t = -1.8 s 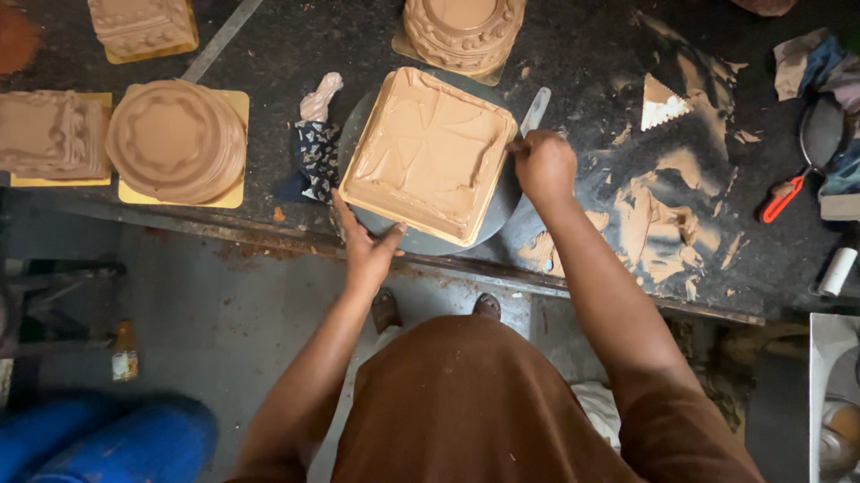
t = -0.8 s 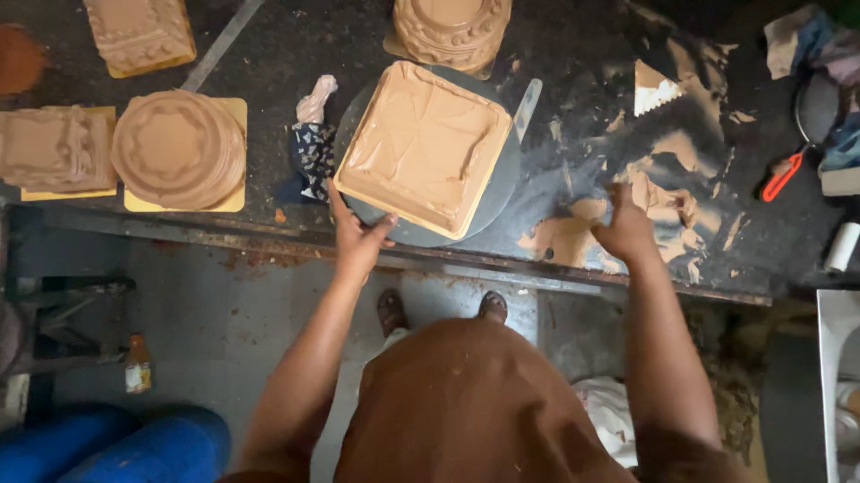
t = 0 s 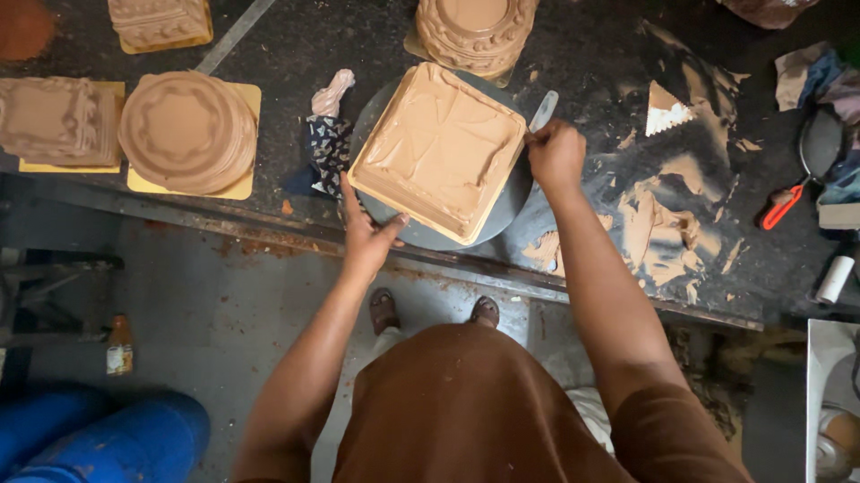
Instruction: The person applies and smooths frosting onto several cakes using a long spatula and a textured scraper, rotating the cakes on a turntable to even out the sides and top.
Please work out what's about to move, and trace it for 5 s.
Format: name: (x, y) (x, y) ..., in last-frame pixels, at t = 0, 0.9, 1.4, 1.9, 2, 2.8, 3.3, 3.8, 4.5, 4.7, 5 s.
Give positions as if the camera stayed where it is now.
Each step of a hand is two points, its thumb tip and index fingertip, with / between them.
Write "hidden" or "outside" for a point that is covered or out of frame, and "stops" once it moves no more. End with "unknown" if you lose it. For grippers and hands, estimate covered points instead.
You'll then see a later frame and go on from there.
small frosting scraper: (529, 137) (486, 226) (668, 221) (544, 158) (540, 153) (529, 166) (475, 251) (610, 214) (541, 168) (539, 167) (532, 171)
left hand: (404, 218)/(342, 175) (408, 214)/(344, 173) (364, 215)/(344, 199) (387, 203)/(336, 149) (391, 208)/(338, 151) (408, 216)/(348, 167) (411, 222)/(346, 182) (366, 198)/(331, 166) (409, 223)/(357, 159) stops
right hand: (530, 136)/(537, 137) (496, 223)/(495, 226) (632, 236)/(660, 214) (543, 157)/(552, 156) (539, 152)/(550, 153) (526, 166)/(537, 170) (477, 274)/(492, 252) (593, 237)/(617, 193) (546, 167)/(552, 168) (545, 168)/(550, 169) (536, 173)/(540, 173)

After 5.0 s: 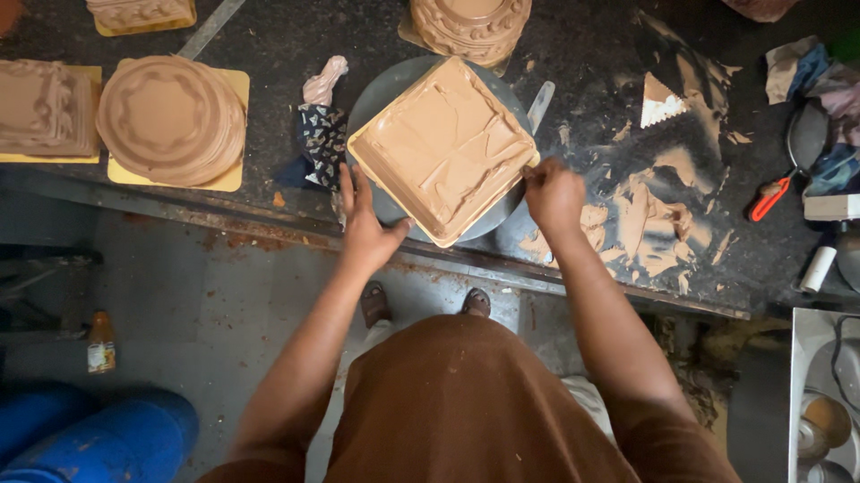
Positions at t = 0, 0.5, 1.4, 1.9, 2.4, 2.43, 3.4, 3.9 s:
small frosting scraper: (529, 172) (492, 209) (572, 212) (535, 185) (528, 191) (528, 191) (486, 216) (566, 241)
left hand: (410, 224)/(353, 164) (419, 222)/(355, 170) (382, 204)/(327, 134) (396, 226)/(352, 141) (405, 232)/(354, 156) (406, 233)/(355, 158) (426, 237)/(371, 176) (380, 235)/(352, 202)
right hand: (533, 174)/(538, 173) (494, 211)/(497, 210) (566, 214)/(577, 203) (534, 183)/(545, 187) (527, 188)/(538, 194) (526, 188)/(537, 193) (486, 214)/(497, 220) (553, 232)/(566, 216)

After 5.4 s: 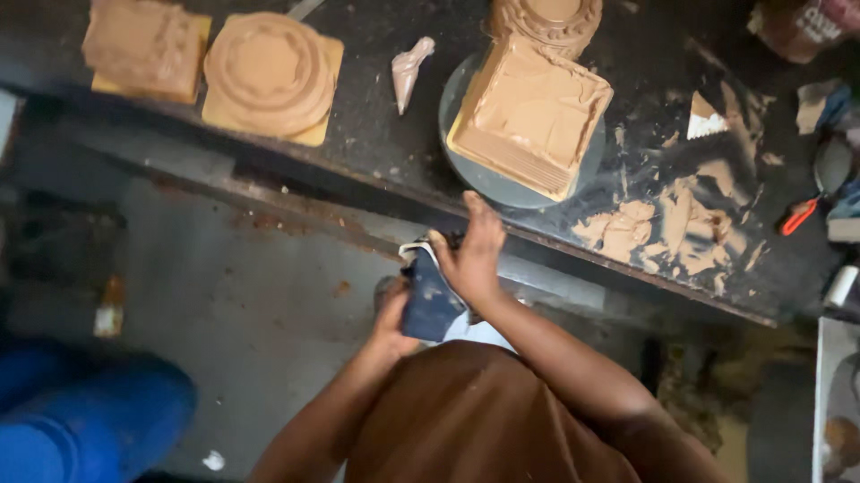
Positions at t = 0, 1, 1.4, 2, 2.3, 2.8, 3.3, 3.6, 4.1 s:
navy patterned cloth: (431, 291) (360, 344) (362, 319) (362, 329) (331, 331) (370, 367) (388, 363) (429, 298) (385, 182)
left hand: (411, 281)/(425, 267) (333, 266)/(347, 263) (319, 248)/(345, 247) (341, 261)/(372, 259) (331, 271)/(351, 272) (368, 280)/(376, 283) (413, 316)/(401, 283) (413, 312)/(412, 283) (382, 158)/(374, 143)
right hand: (435, 234)/(473, 195) (400, 364)/(383, 303) (344, 386)/(340, 300) (374, 339)/(373, 323) (374, 328)/(388, 294) (370, 319)/(366, 298) (401, 286)/(387, 284) (433, 246)/(422, 257) (568, 204)/(568, 217)

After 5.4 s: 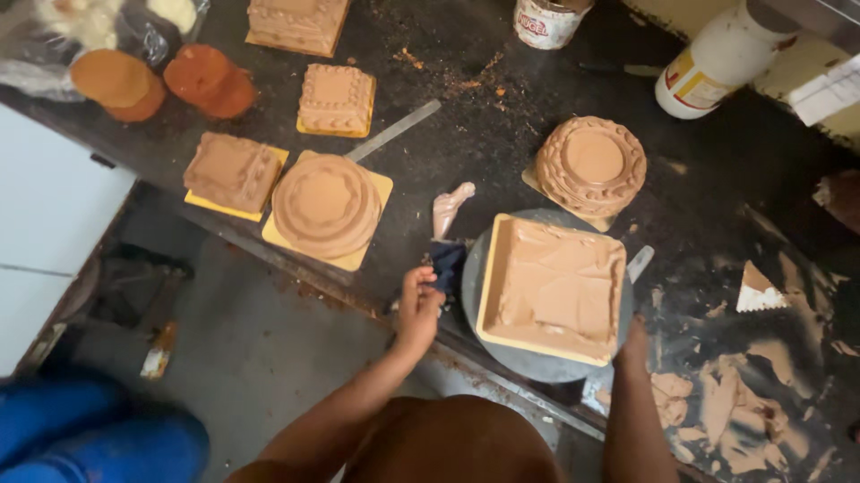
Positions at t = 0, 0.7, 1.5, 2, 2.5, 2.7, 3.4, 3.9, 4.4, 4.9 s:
square frosted cake on gold board: (552, 288) (552, 288) (535, 303) (539, 305) (539, 305) (539, 305) (539, 305) (534, 294) (538, 298) (552, 300)
round grey turntable: (547, 297) (547, 297) (531, 307) (537, 310) (537, 310) (537, 310) (537, 310) (528, 298) (533, 301) (545, 304)
navy patterned cloth: (442, 270) (445, 297) stops
long metal spatula: (637, 268) (639, 310) (626, 386) (549, 312) outside (665, 468) (715, 368) (643, 351) (610, 341) (692, 338)
left hand: (440, 291)/(431, 269) (447, 284)/(449, 278) (447, 326)/(446, 303) (452, 363)/(453, 350) (565, 480)/(559, 463) (539, 441)/(535, 440) (492, 413)/(490, 410) (451, 328)/(455, 312) (455, 336)/(458, 319) (555, 429)/(547, 420)
right hand: (621, 305)/(608, 304) (630, 333)/(636, 322) (601, 470)/(624, 445) (537, 387)/(544, 362) outside outside (644, 436)/(664, 422) (615, 430)/(627, 426) (571, 412)/(576, 410) (593, 398)/(590, 404)

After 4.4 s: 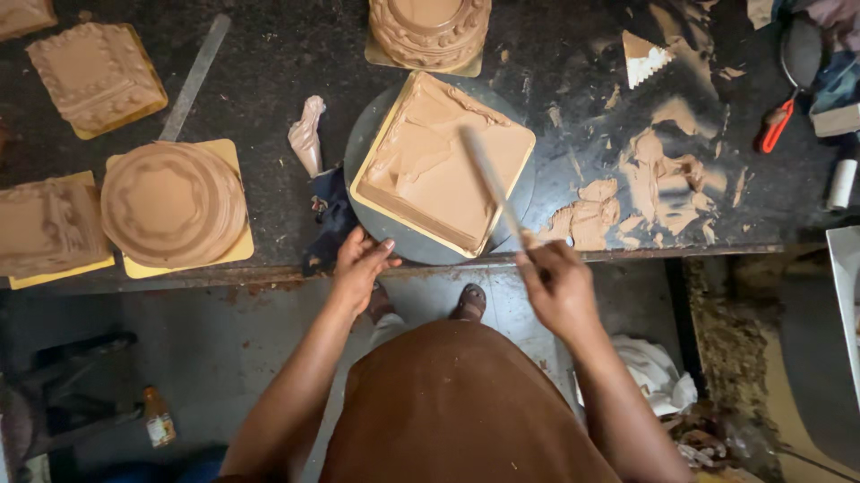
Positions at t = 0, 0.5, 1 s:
long metal spatula: (497, 195) (559, 143) (574, 193)
left hand: (390, 243)/(385, 225) (507, 285)/(498, 279) (482, 284)/(481, 283)
right hand: (519, 258)/(524, 252) (529, 238)/(529, 245) (676, 208)/(708, 197)

